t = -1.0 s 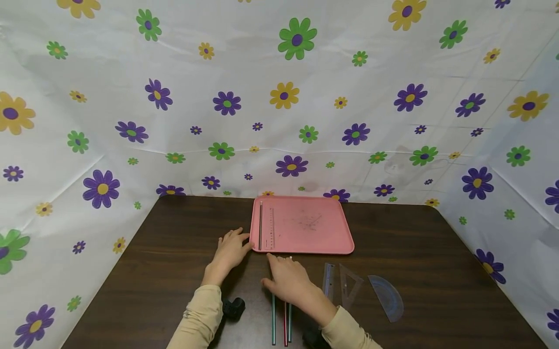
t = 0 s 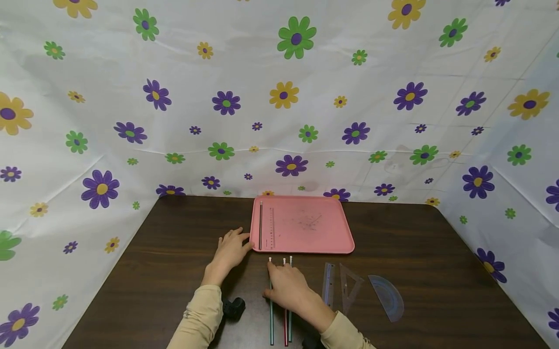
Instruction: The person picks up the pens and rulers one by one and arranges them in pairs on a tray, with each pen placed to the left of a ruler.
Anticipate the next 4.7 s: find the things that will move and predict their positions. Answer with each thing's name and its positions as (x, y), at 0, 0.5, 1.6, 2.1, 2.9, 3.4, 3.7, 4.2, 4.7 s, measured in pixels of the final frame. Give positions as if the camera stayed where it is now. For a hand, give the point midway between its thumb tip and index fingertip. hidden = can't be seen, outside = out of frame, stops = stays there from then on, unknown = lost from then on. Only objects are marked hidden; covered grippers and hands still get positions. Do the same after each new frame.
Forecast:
green pencil: (272, 302) (271, 300) (270, 300) (271, 298) (274, 291) (276, 282) (278, 275) (281, 266) (285, 256)
right hand: (269, 280) (271, 278) (269, 276) (269, 274) (272, 265) (275, 258) (277, 253) (280, 244) (284, 237)

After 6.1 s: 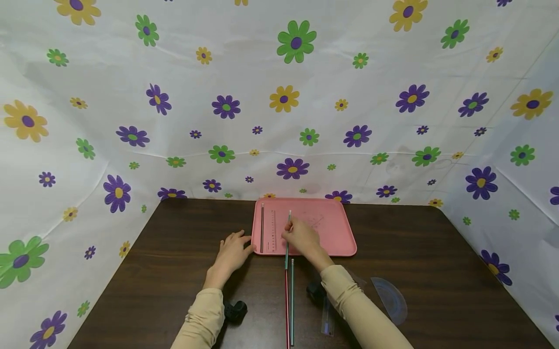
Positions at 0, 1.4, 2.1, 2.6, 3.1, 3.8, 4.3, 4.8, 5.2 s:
green pencil: (287, 239) (284, 228) stops
right hand: (288, 234) (284, 228) (282, 230) (285, 231) (284, 233) (285, 249) (294, 256) (306, 264) (313, 268)

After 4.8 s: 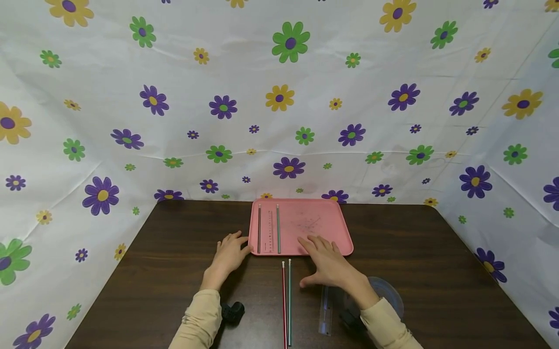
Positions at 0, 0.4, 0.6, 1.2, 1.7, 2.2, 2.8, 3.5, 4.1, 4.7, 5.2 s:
right hand: (302, 262) (309, 266) (314, 269) (324, 275) (325, 279) (325, 280) (323, 280) (323, 274) (317, 273) (315, 277) (317, 284)

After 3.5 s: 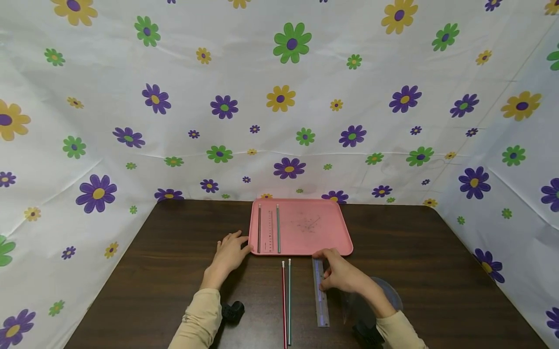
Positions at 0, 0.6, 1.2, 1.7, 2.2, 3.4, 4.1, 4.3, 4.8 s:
clear straight ruler: (321, 291) (319, 290) (318, 294) (319, 301) (321, 299) (308, 272) (300, 255) (297, 251) (293, 245)
right hand: (321, 275) (315, 274) (313, 277) (315, 285) (318, 279) (305, 247) (297, 232) (295, 229) (292, 223)

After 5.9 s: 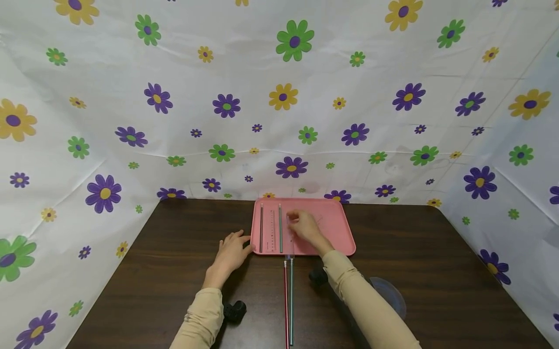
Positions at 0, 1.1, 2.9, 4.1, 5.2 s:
right hand: (292, 220) (293, 223) (282, 242) (283, 271) (281, 273)

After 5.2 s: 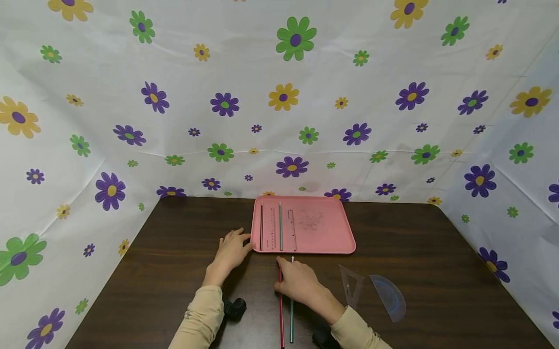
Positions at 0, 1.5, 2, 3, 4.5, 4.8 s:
red pencil: (280, 302) (285, 290) (290, 284) (296, 268) (304, 241) (305, 236)
right hand: (281, 274) (283, 262) (286, 256) (295, 245) (306, 229) (306, 225)

